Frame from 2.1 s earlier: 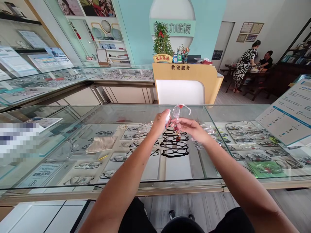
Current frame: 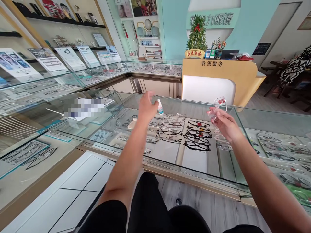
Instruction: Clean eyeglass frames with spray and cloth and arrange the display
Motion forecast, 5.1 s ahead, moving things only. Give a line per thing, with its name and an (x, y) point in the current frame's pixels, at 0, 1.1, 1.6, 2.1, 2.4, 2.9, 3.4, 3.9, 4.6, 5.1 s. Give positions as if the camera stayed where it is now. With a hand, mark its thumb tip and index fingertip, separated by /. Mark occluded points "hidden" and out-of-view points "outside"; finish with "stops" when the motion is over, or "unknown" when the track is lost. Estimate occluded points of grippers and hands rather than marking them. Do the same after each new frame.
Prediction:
clear-framed eyeglasses: (218, 111) (214, 109) (213, 110) (216, 108) (219, 106) (210, 109) (218, 106) (229, 102) (205, 114) (204, 116)
beige cleaning cloth: (133, 124) (142, 124) (140, 123) (171, 116) (195, 111) (196, 127) (200, 122) (210, 114) (195, 108) (200, 109)
left hand: (155, 103)/(154, 95) (145, 129)/(142, 128) (143, 125)/(139, 125) unknown
right hand: (216, 112)/(211, 112) (213, 114)/(207, 114) (212, 114)/(206, 115) (215, 113)/(208, 111) (219, 112)/(210, 109) (211, 118)/(201, 115) (217, 113)/(207, 110) (225, 106)/(217, 102) (205, 118)/(198, 119) (204, 116)/(197, 122)

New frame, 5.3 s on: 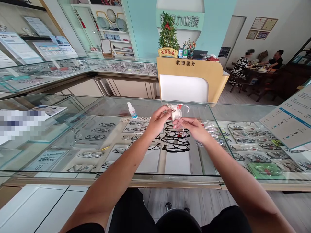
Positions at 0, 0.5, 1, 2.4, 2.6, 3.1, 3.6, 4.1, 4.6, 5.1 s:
clear-framed eyeglasses: (178, 118) (179, 119) (178, 119) (178, 119) (178, 120) (179, 125) (177, 124) (180, 124) (177, 124) (181, 123)
left hand: (173, 110)/(171, 114) (175, 114)/(172, 109) (177, 116)/(172, 111) (177, 114)/(172, 105) (177, 115)/(175, 113) (178, 121)/(178, 117) (176, 112)/(175, 119) (176, 119)/(177, 118) (176, 112)/(173, 120) (177, 118)/(176, 115)
right hand: (178, 120)/(172, 125) (178, 119)/(172, 125) (177, 121)/(172, 127) (178, 121)/(172, 128) (178, 122)/(172, 128) (178, 123)/(173, 131) (177, 124)/(172, 133) (181, 121)/(175, 128) (177, 123)/(172, 131) (181, 120)/(176, 127)

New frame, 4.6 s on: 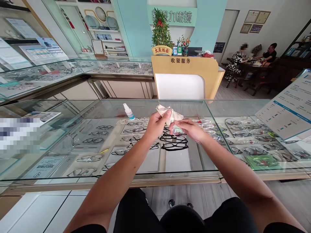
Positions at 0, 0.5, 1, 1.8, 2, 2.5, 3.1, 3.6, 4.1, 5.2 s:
clear-framed eyeglasses: (174, 123) (178, 122) (173, 122) (178, 110) (178, 111) (176, 111) (177, 111) (177, 110) (179, 109) (179, 110)
beige cleaning cloth: (170, 114) (172, 112) (168, 115) (175, 122) (175, 122) (176, 123) (175, 122) (176, 122) (177, 120) (178, 123)
left hand: (172, 111)/(170, 120) (174, 117)/(173, 114) (171, 110)/(167, 121) (175, 116)/(173, 125) (177, 116)/(177, 123) (178, 118)/(179, 125) (179, 118)/(180, 123) (182, 122)/(180, 123) (183, 122)/(182, 120) (178, 118)/(180, 123)
right hand: (174, 122)/(169, 130) (177, 119)/(173, 125) (173, 122)/(168, 129) (180, 113)/(172, 117) (179, 115)/(171, 117) (178, 115)/(170, 117) (177, 116)/(170, 117) (178, 115)/(173, 117) (180, 113)/(175, 114) (180, 112)/(172, 115)

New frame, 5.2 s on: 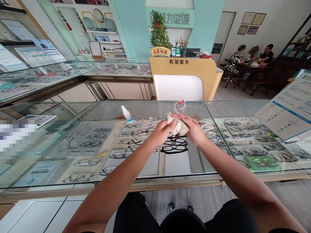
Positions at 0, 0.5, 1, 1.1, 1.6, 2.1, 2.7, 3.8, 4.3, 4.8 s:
clear-framed eyeglasses: (179, 112) (179, 112) (180, 112) (180, 111) (180, 113) (190, 107) (189, 112) (172, 109) stops
beige cleaning cloth: (178, 126) (175, 123) (176, 125) (178, 125) (173, 123) (168, 117) (163, 123) (154, 120) stops
left hand: (177, 120)/(180, 125) (183, 123)/(181, 121) (176, 118)/(178, 126) (178, 121)/(181, 124) (180, 120)/(178, 124) (169, 111)/(172, 112) (175, 121)/(169, 120) (169, 115)/(156, 103) (169, 115)/(156, 102) (168, 115)/(155, 105)
right hand: (180, 114)/(171, 117) (180, 114)/(169, 116) (180, 115)/(170, 117) (181, 114)/(173, 117) (178, 116)/(169, 122) (191, 106)/(184, 112) (190, 111)/(189, 121) (180, 120)/(188, 105) (182, 116)/(187, 106) (184, 116)/(188, 101)

